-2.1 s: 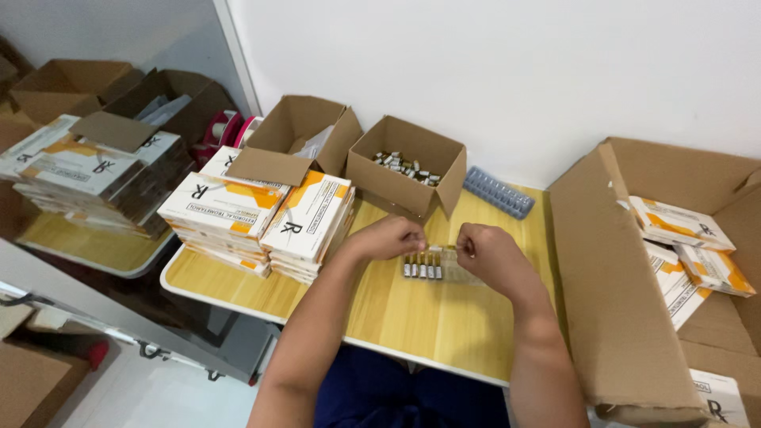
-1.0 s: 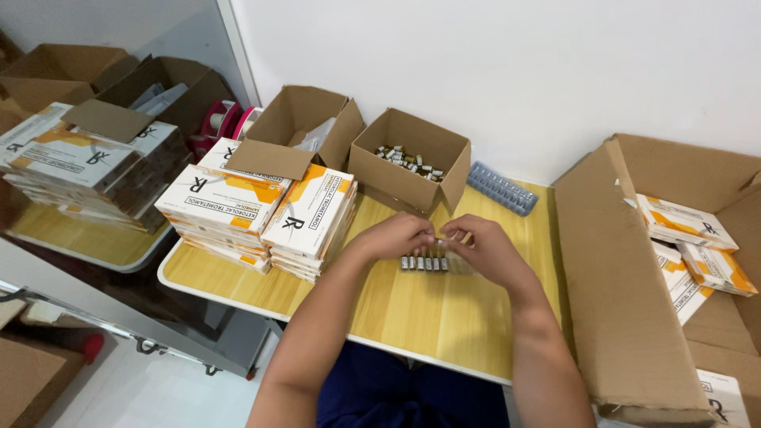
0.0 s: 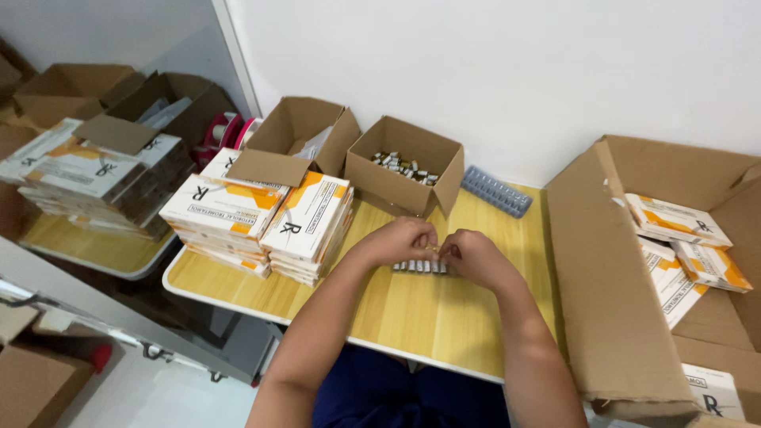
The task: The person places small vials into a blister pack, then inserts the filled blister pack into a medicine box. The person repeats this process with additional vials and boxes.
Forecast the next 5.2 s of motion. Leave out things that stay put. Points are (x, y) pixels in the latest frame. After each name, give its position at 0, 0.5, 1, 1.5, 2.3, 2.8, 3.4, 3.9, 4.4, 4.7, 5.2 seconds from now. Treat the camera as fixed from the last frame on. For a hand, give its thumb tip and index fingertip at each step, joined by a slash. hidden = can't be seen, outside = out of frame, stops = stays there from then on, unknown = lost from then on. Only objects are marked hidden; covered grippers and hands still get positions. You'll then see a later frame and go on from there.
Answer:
small amber vial: hidden hidden hidden (442, 146) (450, 253) (447, 261) (454, 268) stops
small amber vial: hidden hidden hidden hidden hidden hidden hidden hidden (455, 171) (473, 208) (462, 266)
left hand: (436, 261)/(430, 244) (413, 176)/(406, 173) (413, 169)/(407, 171) (444, 147)/(435, 146) (436, 279)/(438, 249) (434, 279)/(435, 248) (423, 173)/(421, 165) (414, 188)/(416, 180) (474, 173)/(470, 171) (477, 211)/(465, 209) (414, 179)/(413, 175)
right hand: (447, 261)/(442, 256) (449, 242)/(450, 234) (448, 242)/(449, 233) (454, 228)/(456, 217) (460, 259)/(458, 251) (451, 263)/(452, 262) (454, 230)/(460, 227) (453, 234)/(456, 232) (479, 207)/(494, 187) (469, 220)/(478, 205) (460, 264)/(460, 247)

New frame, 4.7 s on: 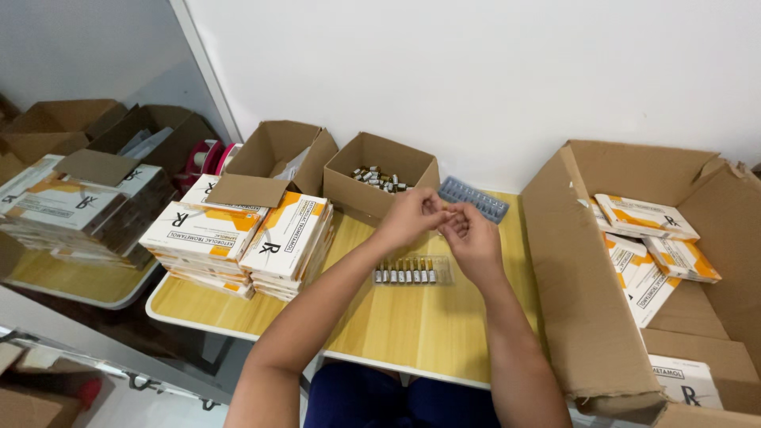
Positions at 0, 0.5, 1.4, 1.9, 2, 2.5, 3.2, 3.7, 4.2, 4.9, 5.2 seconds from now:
clear blister tray with vials: (411, 271) (411, 271) (411, 271) (411, 271) (411, 271) (424, 269) (428, 268) (430, 271) (409, 272) stops
white and orange medicine box: (636, 320) (636, 320) (636, 320) (636, 320) (636, 320) (636, 320) (636, 320) (636, 320) (636, 320) (760, 248) (521, 141)
small amber vial: (446, 212) (440, 269) (443, 277) stops
small amber vial: hidden hidden (409, 149) (439, 229) (439, 230) (447, 265) (449, 264) (448, 270) (451, 282) stops
left hand: (448, 215)/(436, 213) (391, 186)/(389, 182) (408, 153)/(404, 152) (436, 230)/(442, 224) (438, 234)/(443, 227) (429, 294)/(438, 256) (433, 294)/(436, 260) (431, 283)/(436, 258) (518, 199)/(526, 194) (695, 229)/(719, 211) (505, 170)/(492, 160)
right hand: (440, 223)/(448, 208) (437, 268)/(437, 251) (445, 254)/(442, 244) (437, 231)/(446, 221) (437, 234)/(447, 224) (451, 274)/(450, 255) (452, 266)/(453, 263) (454, 271)/(450, 266) (525, 203)/(533, 195) (506, 199)/(514, 189) (535, 205)/(520, 188)

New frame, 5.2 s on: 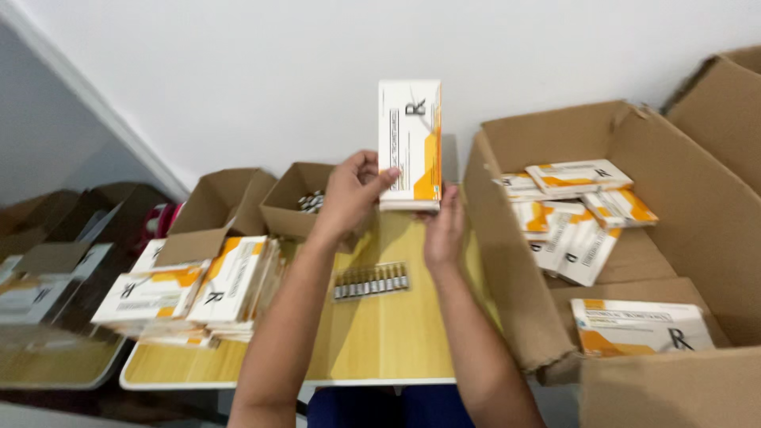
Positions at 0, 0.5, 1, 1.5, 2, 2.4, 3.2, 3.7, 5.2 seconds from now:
white and orange medicine box: (410, 143) (337, 215) (355, 189) (358, 180) (315, 192) (294, 192) (324, 260) (321, 254) (362, 271)
left hand: (398, 172)/(390, 165) (340, 232)/(329, 208) (364, 230)/(355, 194) (363, 219)/(352, 189) (305, 208)/(305, 176) (362, 234)/(325, 187) (228, 184)/(231, 186) (244, 190)/(249, 190) (285, 243)/(278, 217)
right hand: (449, 194)/(436, 182) (362, 246)/(367, 197) (398, 206)/(402, 191) (416, 199)/(411, 201) (374, 221)/(371, 226) (385, 218)/(386, 212) (337, 242)/(337, 234) (338, 246)/(337, 238) (375, 322)/(351, 277)

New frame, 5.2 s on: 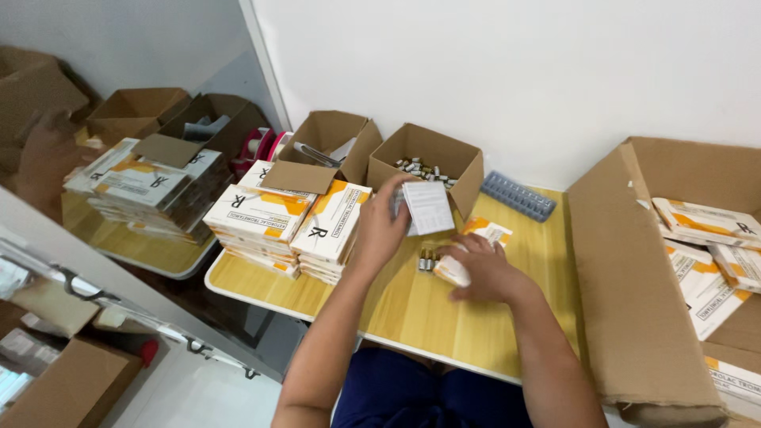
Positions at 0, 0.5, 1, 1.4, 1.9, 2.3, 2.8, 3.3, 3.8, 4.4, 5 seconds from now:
clear blister tray with vials: (429, 259) (448, 256) (441, 248) (433, 268) (438, 262) (442, 261) (500, 225) (546, 215) (519, 221) (485, 240) (514, 224)
white and orange medicine box: (473, 250) (541, 245) (541, 245) (541, 245) (541, 245) (541, 245) (541, 245) (540, 257) (416, 270) (508, 294) (452, 264)
folded paper leaflet: (428, 207) (412, 210) (416, 257) (418, 257) (421, 252) (415, 257) (490, 217) (541, 206) (514, 218) (479, 237) (508, 220)
left hand: (407, 200)/(409, 172) (397, 214)/(397, 201) (394, 231)/(397, 214) (405, 236)/(396, 217) (405, 243)/(399, 232) (403, 244)/(394, 224) (451, 254)/(455, 237) (553, 321)/(568, 290) (398, 280)/(383, 264) (456, 333)/(474, 297) (471, 288)/(480, 257)
right hand: (459, 301)/(442, 251) (453, 281)/(445, 235) (450, 272)/(449, 239) (440, 291)/(439, 255) (434, 282)/(439, 237) (432, 294)/(430, 232) (495, 245)/(509, 222) (536, 229)/(561, 208) (518, 245)/(535, 220) (485, 264)/(496, 238) (512, 246)/(528, 221)

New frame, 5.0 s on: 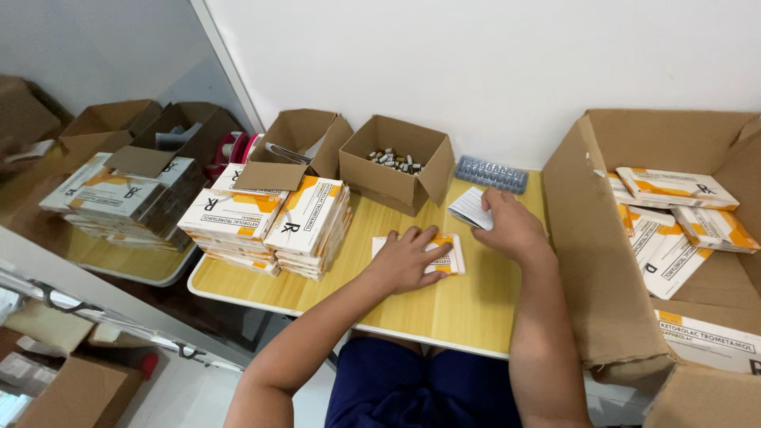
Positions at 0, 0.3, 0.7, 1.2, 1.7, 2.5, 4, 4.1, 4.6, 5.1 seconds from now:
clear blister tray with vials: (482, 213) (466, 220) (471, 233) (464, 252) (475, 255) hidden hidden hidden hidden hidden
white and orange medicine box: (419, 254) (405, 256) (401, 251) (398, 252) (396, 252) (400, 251) (456, 217) (458, 216) (454, 215) (456, 221)
folded paper leaflet: (471, 208) (456, 216) (461, 229) (455, 252) (453, 255) hidden hidden hidden hidden hidden
left hand: (441, 277)/(448, 246) (435, 277)/(446, 260) (430, 273)/(448, 269) (425, 275)/(446, 252) (420, 278)/(437, 230) (429, 276)/(437, 222) (480, 228)/(440, 189) (482, 229)/(439, 189) (485, 228)/(434, 191) (479, 224)/(441, 191)
right hand: (477, 232)/(490, 207) (463, 241)/(468, 210) (465, 254)/(460, 224) (466, 275)/(455, 254) (479, 243)/(504, 228) (442, 245)/(441, 229) (468, 216)/(461, 204) (470, 216)/(462, 205) (456, 201)/(457, 193) (460, 218)/(451, 200)

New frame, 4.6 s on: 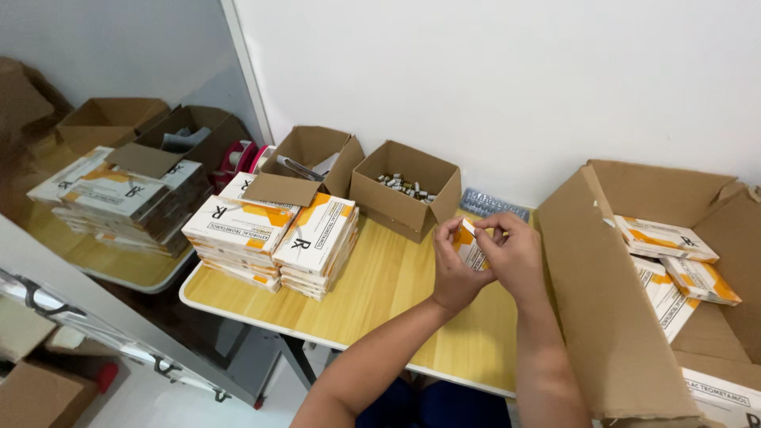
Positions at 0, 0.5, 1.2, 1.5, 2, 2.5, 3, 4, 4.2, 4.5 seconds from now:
white and orange medicine box: (471, 246) (473, 251) (491, 240) (444, 242) (319, 225) (311, 225) (315, 232) stops
left hand: (504, 262)/(456, 220) (498, 258)/(465, 221) (504, 275)/(490, 217) (371, 278)/(331, 244) (266, 255)/(225, 252) (285, 271)/(228, 258) (476, 211)/(450, 172) (506, 219)/(483, 206) (505, 216)/(479, 194) (501, 217)/(481, 195)
right hand: (478, 232)/(479, 225) (481, 249)/(474, 231) (511, 244)/(520, 242) (489, 224)/(492, 219) (343, 194)/(347, 195) (346, 195)/(352, 188) (500, 214)/(502, 207) (515, 225)/(516, 229) (513, 222)/(513, 224) (504, 226)/(506, 222)

